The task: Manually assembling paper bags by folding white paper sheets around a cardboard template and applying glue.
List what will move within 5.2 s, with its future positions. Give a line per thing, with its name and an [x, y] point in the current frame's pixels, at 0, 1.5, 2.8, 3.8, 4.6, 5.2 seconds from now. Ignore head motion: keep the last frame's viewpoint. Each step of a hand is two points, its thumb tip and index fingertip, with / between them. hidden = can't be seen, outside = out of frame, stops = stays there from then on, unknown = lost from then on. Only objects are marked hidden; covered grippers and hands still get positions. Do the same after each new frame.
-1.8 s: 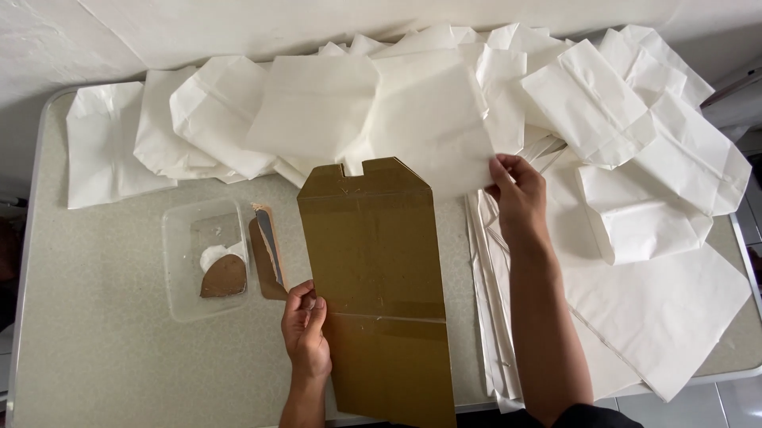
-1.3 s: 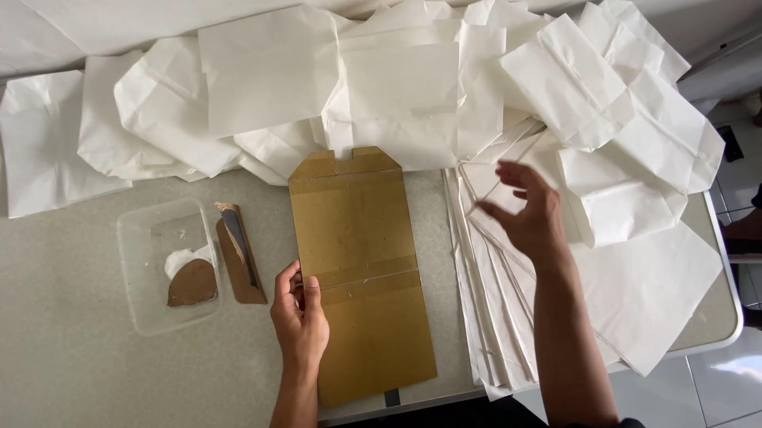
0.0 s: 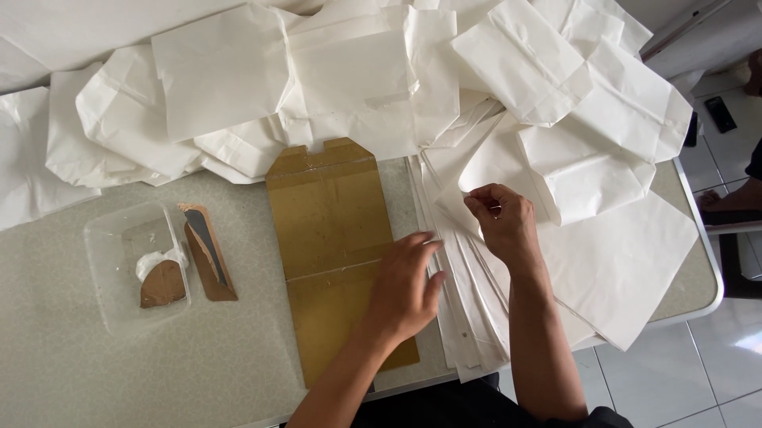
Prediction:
brown cardboard template: [337, 262] [337, 262] [327, 188] [392, 104] [386, 271] [391, 278]
flat white paper sheet: [512, 172] [467, 228] [360, 297] [358, 291] [247, 281] [247, 281]
left hand: [442, 273]/[441, 244] [323, 211]/[392, 210] [369, 301]/[329, 258] [349, 296]/[303, 261] [287, 234]/[341, 225] [309, 259]/[316, 226]
right hand: [469, 201]/[470, 199] [381, 276]/[385, 273] [374, 183]/[377, 174] [477, 124]/[498, 120] [470, 294]/[456, 291] [497, 249]/[481, 214]

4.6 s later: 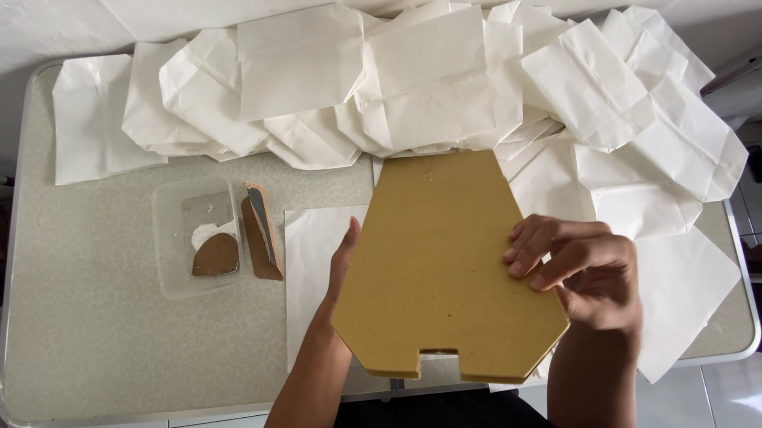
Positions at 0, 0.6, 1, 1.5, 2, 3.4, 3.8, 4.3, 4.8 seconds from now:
brown cardboard template: [443, 267] [440, 277] [412, 226] [404, 240] [410, 208] [403, 225] [378, 232] [381, 239] [395, 232]
left hand: [347, 220]/[397, 219] [372, 247]/[379, 217] [357, 230]/[351, 187] [344, 215]/[335, 180] [363, 207]/[353, 175] [348, 195]/[345, 217] [323, 200]/[327, 212] [332, 211]/[338, 209] [360, 209]/[338, 188]
right hand: [556, 295]/[536, 291] [580, 256]/[564, 222] [471, 202]/[467, 172] [475, 202]/[462, 170] [486, 246]/[500, 153] [453, 167]/[448, 159] [450, 194]/[449, 178] [437, 215]/[440, 199] [442, 189]/[447, 194]

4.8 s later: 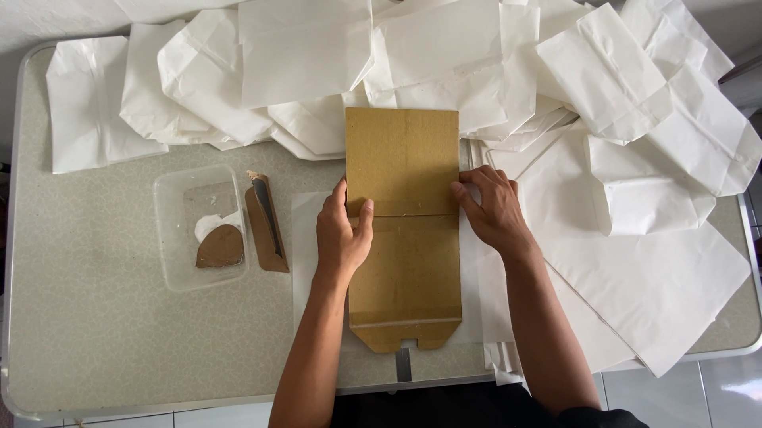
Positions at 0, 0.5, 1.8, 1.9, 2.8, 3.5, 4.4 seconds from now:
left hand: [368, 203]/[345, 180] [344, 229]/[341, 196] [349, 264]/[357, 226] [349, 263]/[357, 226] [350, 257]/[355, 223] [350, 253]/[351, 222] [356, 264]/[368, 226]
right hand: [453, 182]/[458, 187] [460, 173]/[465, 174] [450, 177]/[462, 173] [445, 181]/[462, 168] [459, 184]/[466, 171] [452, 182]/[458, 172] [439, 195]/[451, 176]

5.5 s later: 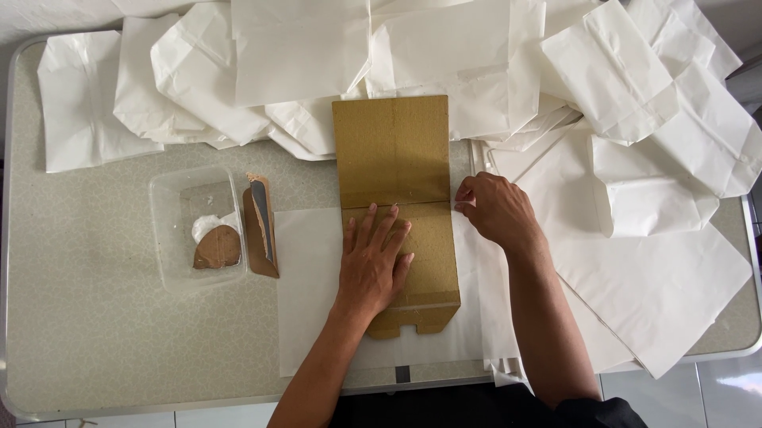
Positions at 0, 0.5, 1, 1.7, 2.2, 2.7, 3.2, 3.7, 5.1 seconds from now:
small brown cardboard glue spreader: [217, 248] [217, 248] [217, 248] [217, 248] [217, 248] [217, 248] [217, 248] [217, 249] [205, 262]
left hand: [408, 254]/[407, 227] [409, 253]/[409, 226] [398, 252]/[407, 226] [401, 254]/[405, 227] [401, 254]/[405, 228] [402, 243]/[401, 213] [414, 251]/[413, 224] stops
right hand: [463, 210]/[459, 199] [453, 221]/[450, 197] [425, 214]/[414, 200] [425, 225]/[425, 203] [424, 225]/[423, 204] [305, 270]/[315, 269] [233, 248]/[228, 225] [235, 230]/[234, 228] [241, 254]/[233, 256]

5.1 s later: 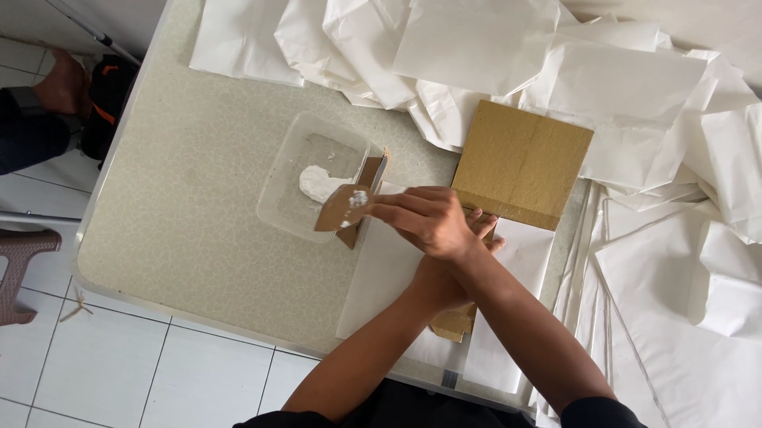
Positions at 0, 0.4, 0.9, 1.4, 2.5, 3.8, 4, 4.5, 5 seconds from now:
small brown cardboard glue spreader: [343, 207] [430, 198] [538, 215] [515, 222] [519, 232] [535, 229] [519, 246] [521, 220] [523, 214]
left hand: [496, 279]/[503, 245] [487, 266]/[493, 243] [492, 266]/[493, 246] [494, 261]/[485, 267] [487, 267]/[481, 263] [480, 265]/[478, 251] [477, 259]/[476, 246] [469, 251]/[468, 239] [476, 223]/[475, 218]
right hand: [380, 212]/[370, 211] [450, 220]/[463, 218] [532, 235]/[529, 243] [513, 245]/[502, 243] [522, 256]/[501, 252] [535, 250]/[516, 244] [516, 266]/[498, 265] [520, 239]/[499, 234] [520, 229]/[505, 223]

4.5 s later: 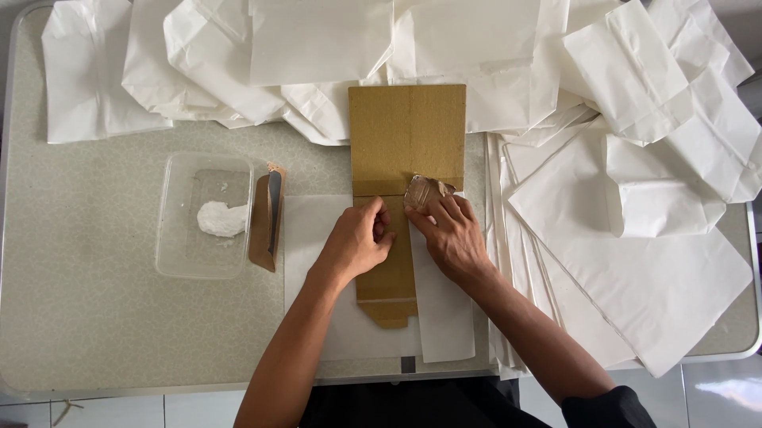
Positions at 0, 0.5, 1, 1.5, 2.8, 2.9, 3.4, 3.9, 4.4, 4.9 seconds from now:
small brown cardboard glue spreader: [425, 195] [424, 188] [431, 198] [430, 199] [425, 228] [423, 231] [424, 218] [432, 226] [428, 229] [434, 211]
left hand: [390, 239]/[385, 228] [387, 210]/[383, 206] stops
right hand: [429, 213]/[410, 214] [426, 204]/[411, 202] [451, 190]/[457, 182] [428, 224]/[461, 175] [431, 249]/[413, 240] [433, 248]/[414, 243] [430, 239]/[413, 232] [444, 246]/[423, 237] [433, 249]/[418, 247] [444, 230]/[423, 221]

